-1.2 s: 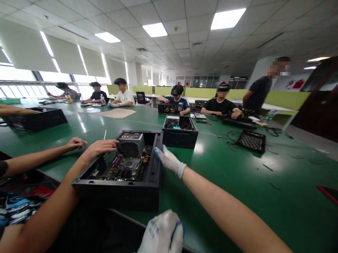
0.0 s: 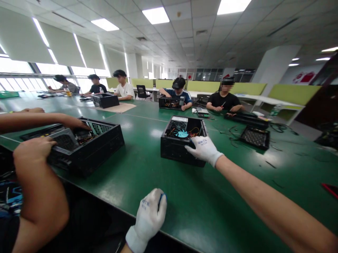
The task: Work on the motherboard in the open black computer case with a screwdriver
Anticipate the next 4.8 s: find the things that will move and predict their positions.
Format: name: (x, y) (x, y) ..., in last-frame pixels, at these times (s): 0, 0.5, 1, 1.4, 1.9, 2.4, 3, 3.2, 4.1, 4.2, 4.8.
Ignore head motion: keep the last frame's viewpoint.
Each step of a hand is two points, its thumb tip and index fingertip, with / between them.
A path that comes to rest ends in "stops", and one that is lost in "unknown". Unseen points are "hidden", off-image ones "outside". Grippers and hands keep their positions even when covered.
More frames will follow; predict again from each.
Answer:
black computer case with green motherboard: (184, 141) (202, 177) (223, 218) (224, 223) (226, 226) stops
CPU cooler with light blue fan: (182, 134) (182, 134) (182, 134) (182, 134) (193, 184) (196, 185) (215, 186) (218, 177) (214, 167) stops
left hand: (163, 196)/(164, 198) (179, 217)/(180, 219) outside outside outside outside outside outside outside outside outside
right hand: (186, 146)/(193, 143) (221, 219)/(228, 212) outside (232, 242)/(233, 227) (209, 207)/(204, 207) (213, 206)/(209, 206) (228, 208)/(231, 208) (226, 195)/(229, 195) (218, 169)/(223, 169) (215, 165)/(220, 165) (216, 174)/(222, 171)

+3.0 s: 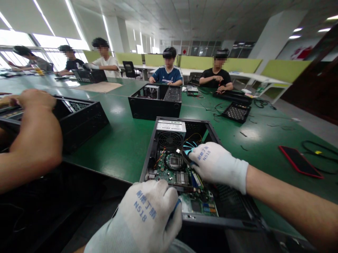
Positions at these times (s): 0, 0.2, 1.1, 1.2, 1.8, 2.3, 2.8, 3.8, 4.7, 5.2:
CPU cooler with light blue fan: (191, 152) (195, 145) (194, 139) (194, 137) (193, 138) (195, 137) stops
left hand: (175, 203)/(170, 210) (176, 202)/(171, 210) (176, 201)/(172, 210) (176, 201)/(172, 210) (176, 201)/(170, 209) (175, 202)/(170, 208) (181, 177)/(181, 174) (173, 166)/(176, 158) unknown
right hand: (193, 163)/(197, 164) (193, 154)/(197, 155) (191, 136)/(197, 137) (190, 133)/(196, 134) (191, 141)/(196, 139) (190, 138)/(195, 134) (190, 137)/(193, 132) (191, 138)/(194, 135) stops

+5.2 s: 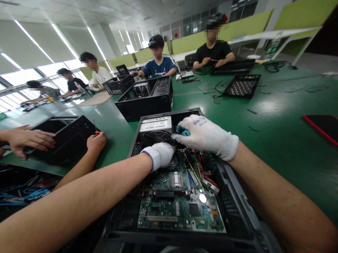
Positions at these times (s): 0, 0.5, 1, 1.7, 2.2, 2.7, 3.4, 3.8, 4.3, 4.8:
black computer case with green motherboard: (183, 179) (183, 179) (183, 179) (174, 179) (167, 178) (124, 165) (84, 157) (70, 139) stops
CPU cooler with light blue fan: (184, 133) (184, 132) (184, 133) (6, 143) stops
right hand: (174, 137)/(181, 132) (174, 136)/(182, 133) (174, 137)/(180, 131) (211, 139)/(213, 123) (211, 163)/(211, 135) (153, 157)/(157, 132) (116, 144)/(132, 128) (143, 123)/(151, 109) (145, 107)/(146, 98) (145, 108)/(147, 100)

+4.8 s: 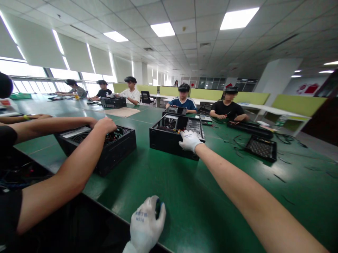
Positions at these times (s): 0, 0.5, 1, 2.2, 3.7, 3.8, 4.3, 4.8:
black computer case with blue motherboard: (177, 134) (179, 137) (194, 156) (241, 208) (250, 238) stops
left hand: (161, 204)/(157, 197) (160, 203)/(157, 198) (162, 204)/(157, 196) (216, 237)/(201, 243) outside outside outside outside
right hand: (179, 141)/(181, 134) (182, 141)/(185, 139) (201, 170)/(207, 164) outside (226, 210)/(218, 206) (228, 208)/(220, 204) (225, 180)/(221, 176) (224, 184)/(222, 183)

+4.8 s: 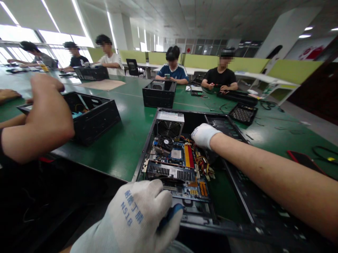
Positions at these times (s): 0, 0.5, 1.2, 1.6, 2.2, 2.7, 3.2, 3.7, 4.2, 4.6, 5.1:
black CPU cooler fan: (166, 143) (166, 143) (166, 143) (166, 143) (164, 143) (168, 140) (201, 170) (203, 173) (205, 178) stops
left hand: (175, 207)/(167, 211) (174, 207)/(164, 214) (174, 203)/(164, 215) (176, 205)/(165, 212) (175, 203)/(164, 212) (176, 202)/(163, 211) (173, 204)/(163, 213) (172, 203)/(167, 208) (184, 153)/(183, 146) (174, 160)/(179, 152) (175, 157)/(178, 150)
right hand: (197, 142)/(197, 142) (200, 144)/(194, 142) (192, 130)/(190, 129) (189, 133)/(188, 131) (163, 153)/(166, 138) (169, 149)/(170, 135) (206, 181)/(200, 165) (201, 179)/(199, 164) (200, 138)/(199, 129) (200, 140)/(198, 132) (199, 142)/(199, 135)

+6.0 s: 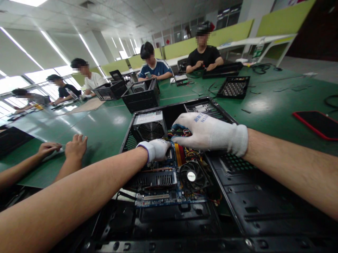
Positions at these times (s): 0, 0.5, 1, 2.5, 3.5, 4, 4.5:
black computer case with blue motherboard: (190, 175) (190, 175) (190, 175) (190, 175) (164, 164) (152, 160) (105, 150)
left hand: (166, 158)/(169, 150) (167, 159)/(170, 150) (167, 160)/(169, 150) (168, 160)/(169, 151) (169, 154)/(166, 152) (120, 215)/(126, 205) unknown

